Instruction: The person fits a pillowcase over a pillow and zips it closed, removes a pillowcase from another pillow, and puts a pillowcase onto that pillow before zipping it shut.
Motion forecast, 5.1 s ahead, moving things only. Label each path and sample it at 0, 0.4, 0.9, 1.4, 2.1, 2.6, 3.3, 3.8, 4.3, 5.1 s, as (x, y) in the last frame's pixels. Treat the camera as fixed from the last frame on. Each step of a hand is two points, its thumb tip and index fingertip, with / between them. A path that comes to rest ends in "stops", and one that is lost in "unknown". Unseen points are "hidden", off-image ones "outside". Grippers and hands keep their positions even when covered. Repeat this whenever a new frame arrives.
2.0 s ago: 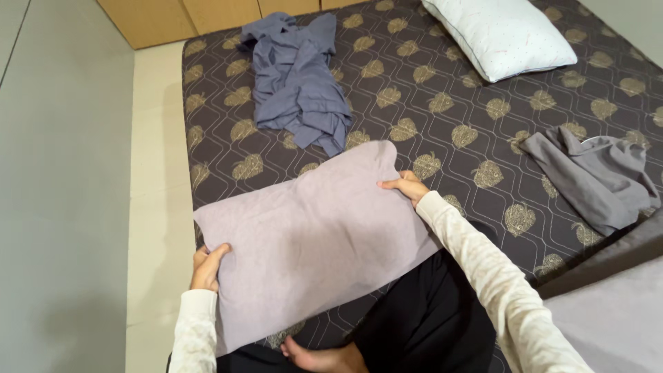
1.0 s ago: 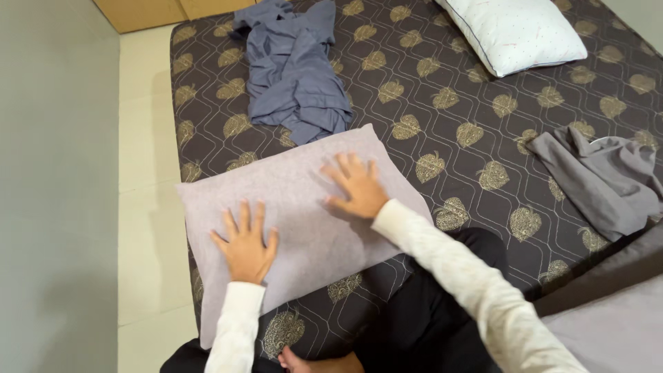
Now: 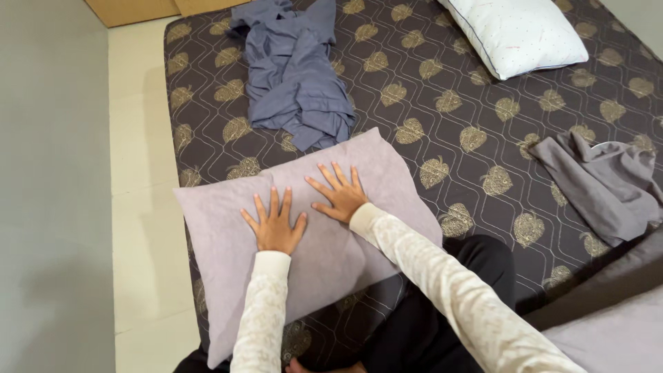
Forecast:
pillow in lilac zippered pillowcase: (306, 236) (313, 239) (313, 228) (322, 187) (304, 202) (255, 183) (239, 197) (333, 190) (323, 192) (326, 196)
left hand: (304, 216)/(287, 190) (297, 224)/(277, 197) (297, 285)/(294, 282) (282, 204)/(258, 183) (312, 290)/(317, 288) (307, 261)/(303, 242) (251, 268)/(244, 231) (323, 256)/(311, 238) (299, 315)/(303, 318) (302, 319)/(303, 321)
right hand: (313, 208)/(307, 178) (350, 195)/(349, 168) (409, 190)/(402, 199) (369, 250)/(367, 246) (398, 238)/(399, 234) (330, 309)/(313, 289) (327, 243)/(320, 245) (415, 250)/(414, 243) (324, 346)/(326, 331) (327, 331)/(332, 331)

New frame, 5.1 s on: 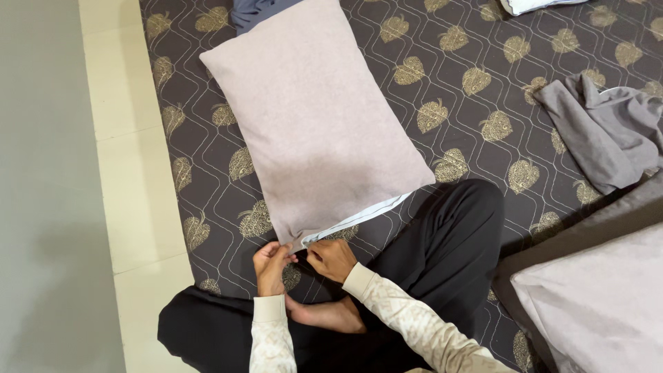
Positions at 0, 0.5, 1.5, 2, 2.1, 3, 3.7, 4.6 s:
pillow in lilac zippered pillowcase: (309, 122) (310, 115) (295, 115) (293, 111) (293, 112) (288, 116) (291, 112) (286, 128)
left hand: (288, 245)/(289, 246) (273, 237)/(278, 239) (269, 235)/(271, 246) (270, 233)/(266, 251) (270, 233)/(267, 250) (253, 236)/(259, 251) (263, 236)/(266, 247) (275, 255)/(274, 244)
right hand: (311, 252)/(316, 252) (376, 200)/(400, 181) (271, 251)/(275, 246) (279, 243)/(281, 242) (280, 241)/(285, 243) (270, 248)/(280, 248) (272, 241)/(274, 239) (278, 250)/(280, 247)

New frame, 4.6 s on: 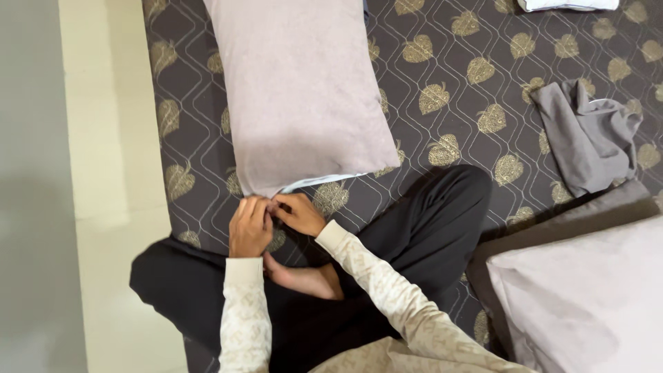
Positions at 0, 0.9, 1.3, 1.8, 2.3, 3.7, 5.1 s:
left hand: (268, 213)/(269, 203) (255, 215)/(258, 201) (255, 210)/(259, 194) (263, 195)/(264, 186) (260, 191)/(262, 182) (284, 187)/(284, 179) (291, 184)/(286, 182)
right hand: (271, 209)/(273, 207) (279, 209)/(284, 206) (354, 159)/(345, 161) (348, 152)/(350, 150) (274, 203)/(277, 195) (342, 191)/(343, 190) (427, 169)/(428, 168)

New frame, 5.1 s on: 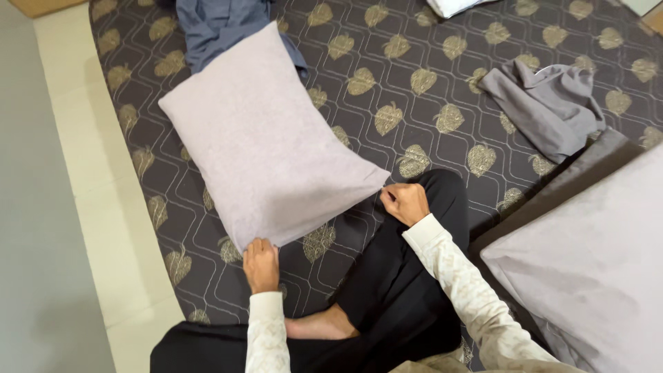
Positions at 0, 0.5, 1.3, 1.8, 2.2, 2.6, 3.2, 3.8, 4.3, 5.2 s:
pillow in lilac zippered pillowcase: (264, 145) (258, 150) outside outside outside stops
white dotted pillow: (456, 5) (456, 5) (456, 5) (456, 5) (456, 5) (456, 5) outside (387, 79) (352, 100) (272, 192)
left hand: (274, 247)/(268, 247) (253, 229)/(231, 221) (608, 222)/(614, 192) (580, 225)/(588, 193) (392, 161)/(389, 157) (372, 160)/(370, 155) (374, 173)/(370, 167) (309, 192)/(323, 195) (317, 202)/(320, 198) (195, 216)/(187, 211)
right hand: (384, 192)/(386, 190) (310, 170)/(316, 148) outside outside (528, 100)/(534, 95) (465, 21)/(469, 29) (403, 74)/(407, 82) (349, 209)/(357, 210) (316, 242)/(327, 244) (315, 249)/(320, 221)

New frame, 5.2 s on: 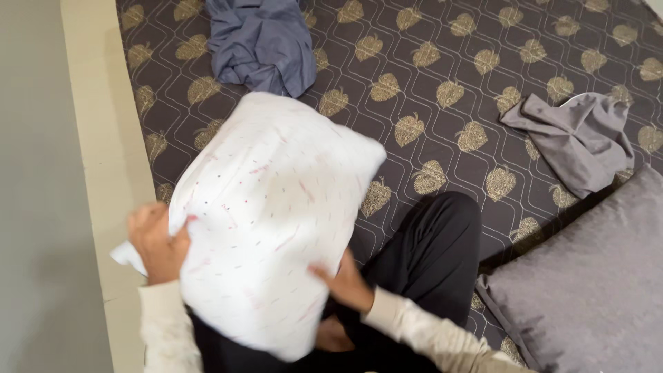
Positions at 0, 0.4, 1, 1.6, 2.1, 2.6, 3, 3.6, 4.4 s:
white dotted pillow: (267, 218) (254, 216) (248, 217) (275, 231) (264, 227) (271, 225) (260, 160) (291, 148) (297, 135)
grey pillowcase: (575, 137) (575, 137) (575, 137) (575, 137) (575, 137) (575, 137) (575, 137) (575, 137) (570, 112)
left hand: (190, 219)/(182, 215) (251, 216)/(226, 195) (271, 269)/(268, 266) (245, 237)/(215, 237) (280, 234)/(261, 209) (243, 257)/(213, 246) (238, 195)/(205, 192) (321, 244)/(297, 222) (319, 237)/(291, 219)
right hand: (309, 267)/(318, 238) (313, 281)/(308, 268) (362, 168)/(372, 144) (316, 324)/(326, 293) (316, 220)/(311, 192) (336, 224)/(335, 204) (338, 169)/(337, 172) (508, 149)/(509, 146) (542, 124)/(553, 124)

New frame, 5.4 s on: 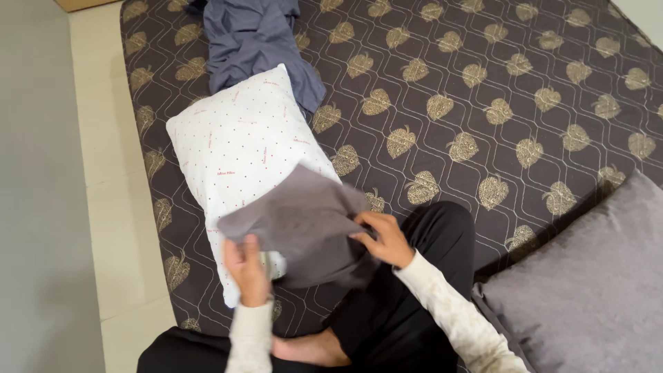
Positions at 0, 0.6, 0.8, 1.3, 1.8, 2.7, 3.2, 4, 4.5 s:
white dotted pillow: (249, 171) (249, 171) (249, 171) (249, 171) (249, 171) (249, 171) (249, 171) (249, 171) (281, 202)
grey pillowcase: (306, 228) (303, 211) (303, 223) (300, 248) (298, 231) (290, 156) (257, 188) (186, 52) (226, 94)
left hand: (250, 234)/(246, 223) (263, 254)/(245, 247) (272, 281)/(269, 280) (253, 272)/(261, 252) (336, 291)/(333, 262) (134, 101)/(129, 95) (209, 240)/(197, 222) (169, 133)/(139, 89) (223, 196)/(208, 190)
right hand: (354, 236)/(357, 224) (338, 272)/(331, 245) (350, 254)/(338, 249) (374, 164)/(370, 158) (373, 261)/(365, 250) (342, 17)/(355, 3) (321, 187)/(324, 144) (244, 36)/(214, 1) (321, 188)/(324, 188)

